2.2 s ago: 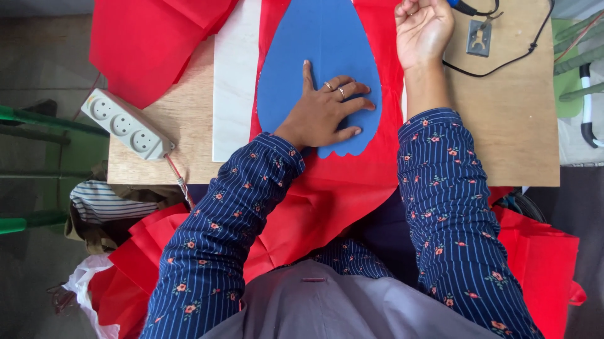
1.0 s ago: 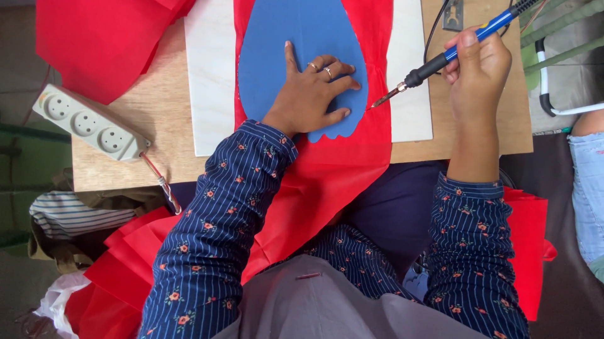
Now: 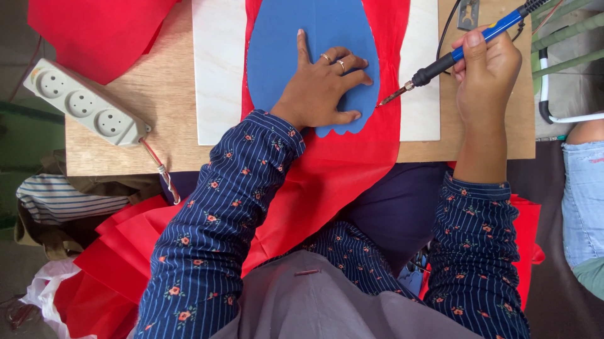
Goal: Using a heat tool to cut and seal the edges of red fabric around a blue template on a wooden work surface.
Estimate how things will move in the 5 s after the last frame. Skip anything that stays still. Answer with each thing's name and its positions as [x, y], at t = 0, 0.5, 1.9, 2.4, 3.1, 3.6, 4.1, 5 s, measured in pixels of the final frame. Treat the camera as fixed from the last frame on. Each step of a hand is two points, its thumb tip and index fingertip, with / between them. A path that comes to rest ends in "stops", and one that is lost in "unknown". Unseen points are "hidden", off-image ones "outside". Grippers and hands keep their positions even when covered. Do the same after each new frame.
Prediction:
blue and black soldering iron: [455, 56] [450, 52] [443, 64] [438, 68] [438, 65] [434, 70] [443, 89] [447, 112]
left hand: [363, 114]/[369, 82] [363, 115]/[369, 82] [363, 116]/[369, 86] [363, 116]/[370, 85] [363, 117]/[369, 86] [360, 121]/[370, 87] [358, 123]/[370, 86] [352, 126]/[371, 87]
right hand: [473, 30]/[462, 40] [467, 26]/[458, 35] [458, 38]/[447, 48] [454, 41]/[443, 54] [451, 39]/[438, 53] [446, 45]/[438, 56] [458, 67]/[445, 78] [466, 99]/[454, 104]

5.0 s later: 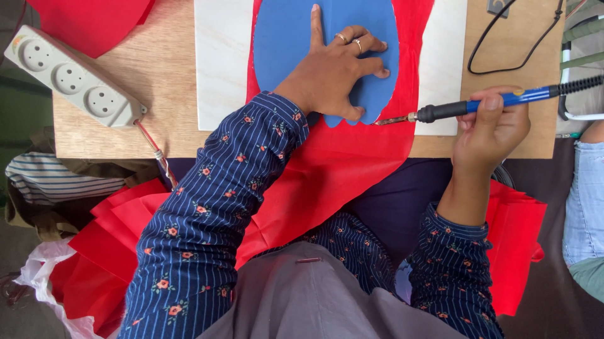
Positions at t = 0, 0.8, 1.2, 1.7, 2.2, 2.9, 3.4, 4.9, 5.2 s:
blue and black soldering iron: [470, 106] [462, 136] [455, 144] [451, 142] [453, 121] [450, 107] [449, 116] [430, 146] [428, 144]
left hand: [365, 116]/[389, 74] [363, 116]/[388, 74] [358, 117]/[386, 76] [356, 116]/[360, 93] [355, 116]/[362, 97] [352, 119]/[362, 97] [351, 118]/[361, 97] [338, 120]/[360, 99] [340, 118]/[359, 99]
right hand: [495, 93]/[479, 98] [488, 134]/[470, 131] [479, 144]/[464, 139] [474, 141]/[460, 138] [476, 110]/[459, 113] [474, 93]/[455, 97] [472, 104]/[454, 107] [449, 147]/[440, 141] [446, 145]/[438, 140]

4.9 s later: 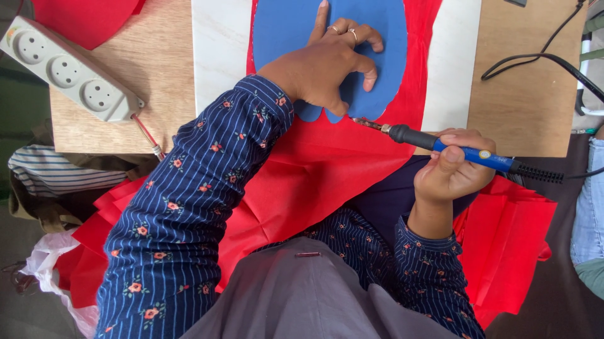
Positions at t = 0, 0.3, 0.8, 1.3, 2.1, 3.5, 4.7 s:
blue and black soldering iron: [437, 145] [435, 144] [440, 130] [442, 109] [437, 103] [412, 160] [391, 169]
left hand: [342, 115]/[365, 94] [343, 114]/[364, 94] [343, 109]/[347, 98] [337, 113]/[349, 99] [337, 113]/[349, 99] [328, 101]/[350, 98] [316, 113]/[352, 98]
right hand: [458, 147]/[448, 140] [454, 145]/[445, 139] [462, 124]/[450, 124] [467, 96]/[450, 100] [461, 88]/[445, 94] [427, 166]/[426, 156] [397, 177]/[403, 167]

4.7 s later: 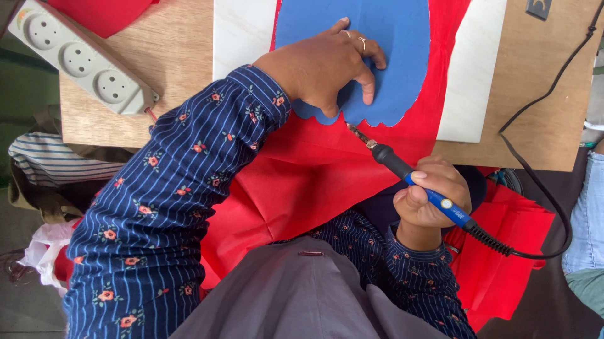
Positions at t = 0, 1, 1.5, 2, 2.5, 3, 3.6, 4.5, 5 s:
blue and black soldering iron: [410, 178] [405, 166] [418, 130] [427, 56] [419, 49] [417, 54] [425, 80] [426, 122] [414, 151]
left hand: [332, 116]/[370, 102] [333, 113]/[368, 100] [331, 107]/[336, 98] stops
right hand: [417, 188]/[421, 177] [409, 175]/[413, 163] [433, 126]/[428, 123] [445, 28]/[435, 42] [434, 17]/[424, 33] [431, 25]/[422, 40] [443, 57]/[431, 67] [446, 112]/[435, 114] [432, 157]/[428, 145]

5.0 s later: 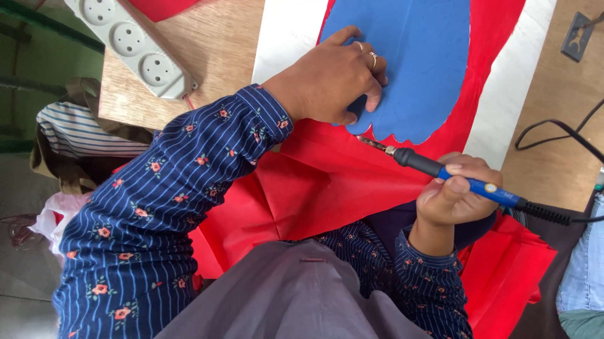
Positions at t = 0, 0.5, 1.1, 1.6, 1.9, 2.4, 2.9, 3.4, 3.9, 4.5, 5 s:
blue and black soldering iron: [443, 172] [430, 177] [420, 180] [416, 177] [422, 168] [435, 145] [437, 142] [439, 131] [430, 151] [414, 176] [400, 182]
left hand: [353, 120]/[370, 107] [352, 120]/[370, 107] [354, 116]/[370, 107] [348, 106]/[370, 108] [342, 105]/[370, 107] [339, 109]/[370, 106] [341, 107]/[359, 103] [340, 108]/[358, 103] [338, 111]/[358, 103] [340, 111]/[358, 103] [343, 101]/[359, 104]
right hand: [462, 180]/[456, 167] [447, 186]/[447, 177] [434, 190]/[437, 180] [430, 189]/[434, 177] [437, 176]/[440, 166] [457, 142]/[449, 143] [458, 137]/[450, 138] [460, 123]/[449, 125] [448, 152]/[444, 148] [429, 185]/[428, 176] [411, 192]/[414, 182]

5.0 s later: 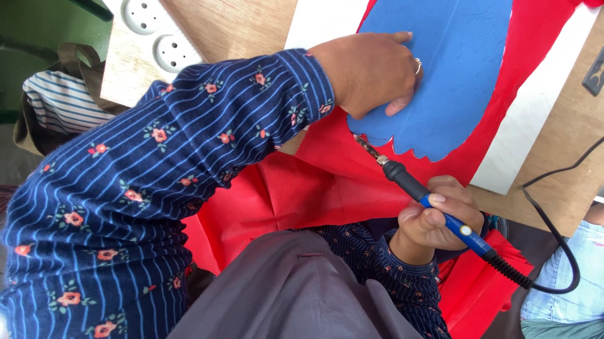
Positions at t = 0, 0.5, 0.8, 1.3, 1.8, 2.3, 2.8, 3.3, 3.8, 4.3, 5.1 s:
blue and black soldering iron: [426, 200] [412, 202] [408, 203] [389, 216] [371, 218] [361, 219] [350, 218] [347, 215] [350, 215] [353, 207] [358, 206]
left hand: [366, 104]/[384, 111] [363, 105]/[382, 111] [364, 104]/[381, 113] [370, 101]/[380, 115] [362, 106]/[381, 118] [364, 108]/[382, 117] [363, 106]/[380, 116] [363, 102]/[381, 118] [356, 96]/[379, 122] [333, 96]/[384, 113] [355, 115]/[384, 109]
right hand: [439, 212]/[439, 201] [421, 216]/[424, 203] [415, 217]/[418, 204] [387, 231]/[394, 219] [381, 214]/[373, 223] [361, 217]/[360, 224] [342, 223]/[349, 223] [330, 229]/[344, 219] [335, 227]/[348, 218] [344, 213]/[352, 211] [346, 224]/[356, 203]

